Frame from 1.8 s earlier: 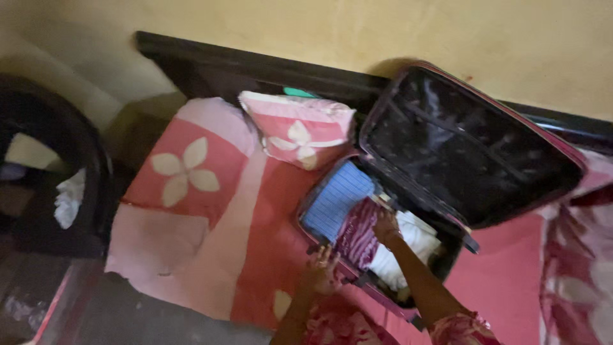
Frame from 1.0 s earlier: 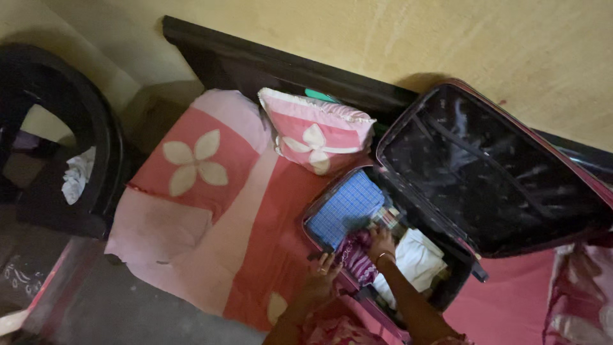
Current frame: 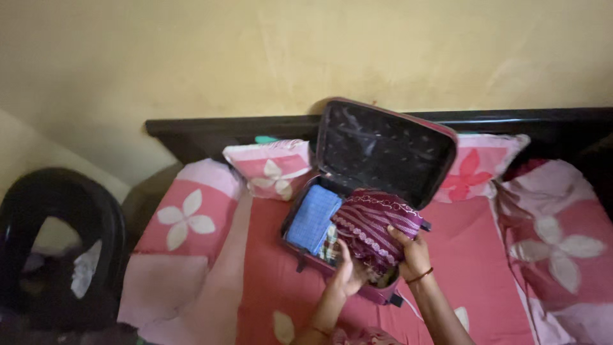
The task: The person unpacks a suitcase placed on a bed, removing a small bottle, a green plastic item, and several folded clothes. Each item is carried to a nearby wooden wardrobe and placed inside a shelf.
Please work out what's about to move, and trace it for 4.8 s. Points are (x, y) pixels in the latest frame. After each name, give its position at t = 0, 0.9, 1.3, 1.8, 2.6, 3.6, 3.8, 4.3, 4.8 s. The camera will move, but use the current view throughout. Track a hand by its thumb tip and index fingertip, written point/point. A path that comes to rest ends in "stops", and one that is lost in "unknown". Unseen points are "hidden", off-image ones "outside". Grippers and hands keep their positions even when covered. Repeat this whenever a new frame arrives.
maroon patterned folded cloth: (376, 228) outside outside outside outside hidden hidden hidden hidden
left hand: (338, 241)/(366, 243) outside outside outside outside unknown
right hand: (393, 230)/(394, 220) outside outside outside outside unknown

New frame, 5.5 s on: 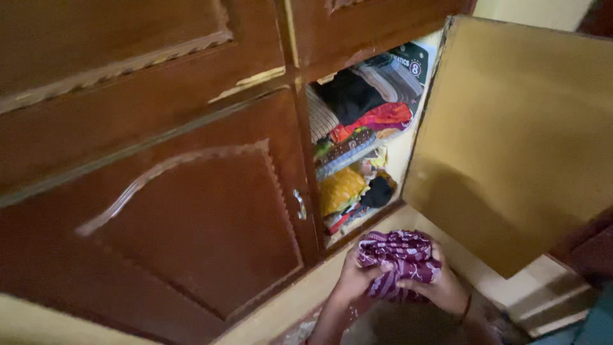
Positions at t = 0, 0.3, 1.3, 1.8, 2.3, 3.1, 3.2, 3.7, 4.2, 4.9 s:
maroon patterned folded cloth: (397, 265) (399, 217) (353, 110) (332, 114) (318, 119) (331, 120) (330, 119) (339, 110) (339, 110) hidden
left hand: (393, 266)/(386, 245) (393, 224)/(385, 205) (364, 148)/(324, 133) (340, 116)/(318, 94) (338, 119)/(321, 108) (338, 123)/(317, 115) (339, 129)/(320, 119) (352, 181)/(336, 152) (319, 295)/(292, 288) outside
right hand: (396, 286)/(412, 235) (395, 235)/(390, 209) (335, 88)/(325, 82) (297, 77)/(295, 69) (295, 102)/(291, 93) (297, 125)/(289, 116) (304, 123)/(295, 112) (357, 191)/(352, 186) (328, 280)/(321, 281) outside

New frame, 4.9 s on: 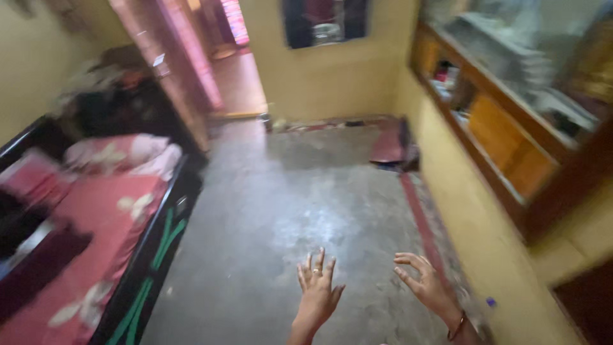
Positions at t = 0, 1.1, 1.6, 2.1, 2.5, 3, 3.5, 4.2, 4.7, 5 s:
left hand: (343, 287)/(333, 260) (132, 261)/(104, 254) (58, 268)/(27, 264) outside outside outside outside outside outside outside
right hand: (399, 274)/(399, 264) (196, 203)/(195, 201) (123, 209)/(124, 207) (41, 194)/(34, 183) outside outside outside outside outside outside

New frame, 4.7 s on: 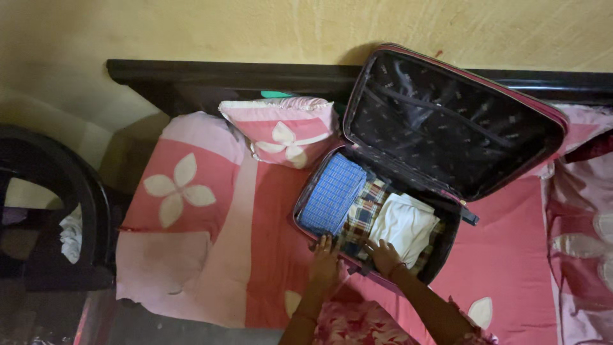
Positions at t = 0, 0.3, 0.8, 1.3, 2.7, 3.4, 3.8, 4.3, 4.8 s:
white folded garment: (404, 228) (404, 228) (403, 232) (401, 254) (346, 271) (295, 243) (170, 308) outside outside
left hand: (342, 265)/(337, 238) (343, 270)/(338, 245) (339, 269)/(336, 244) (340, 293)/(333, 274) (330, 258)/(354, 245) (281, 241)/(279, 219) (186, 320)/(156, 311) outside outside
right hand: (373, 259)/(361, 246) (374, 262)/(369, 250) (378, 252)/(392, 239) (401, 260)/(401, 247) (347, 267)/(360, 237) (299, 216)/(291, 202) (200, 290)/(169, 250) outside outside

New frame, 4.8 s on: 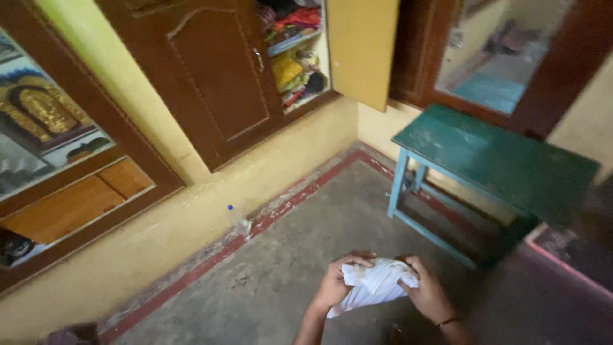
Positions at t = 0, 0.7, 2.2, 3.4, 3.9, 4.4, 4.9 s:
white folded garment: (374, 284) (349, 176) (305, 3) (271, 5) (270, 7) outside outside
left hand: (366, 277)/(372, 266) (346, 167)/(350, 149) (305, 1)/outside (268, 11)/(265, 5) (266, 12)/(264, 6) (274, 26)/(266, 15) (267, 75)/(261, 70)
right hand: (399, 280)/(404, 262) (362, 170)/(363, 158) (290, 33)/(289, 24) (255, 4)/(254, 1) (255, 5)/(251, 1) (284, 31)/(282, 20) (284, 60)/(281, 53)

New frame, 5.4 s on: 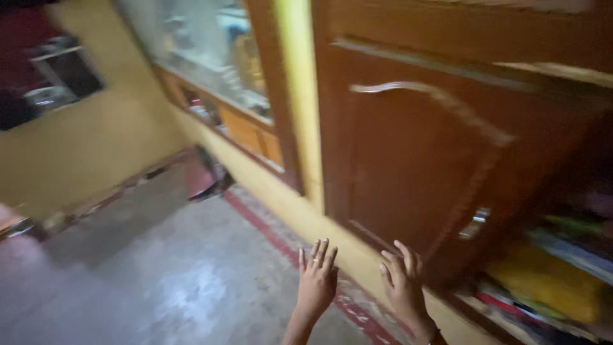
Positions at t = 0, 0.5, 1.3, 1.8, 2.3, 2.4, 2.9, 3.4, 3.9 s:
left hand: (335, 270)/(334, 250) (199, 287)/(190, 268) outside/(10, 337) outside outside outside outside unknown
right hand: (382, 268)/(386, 253) (264, 265)/(264, 245) (135, 258)/(128, 245) outside outside outside outside outside outside

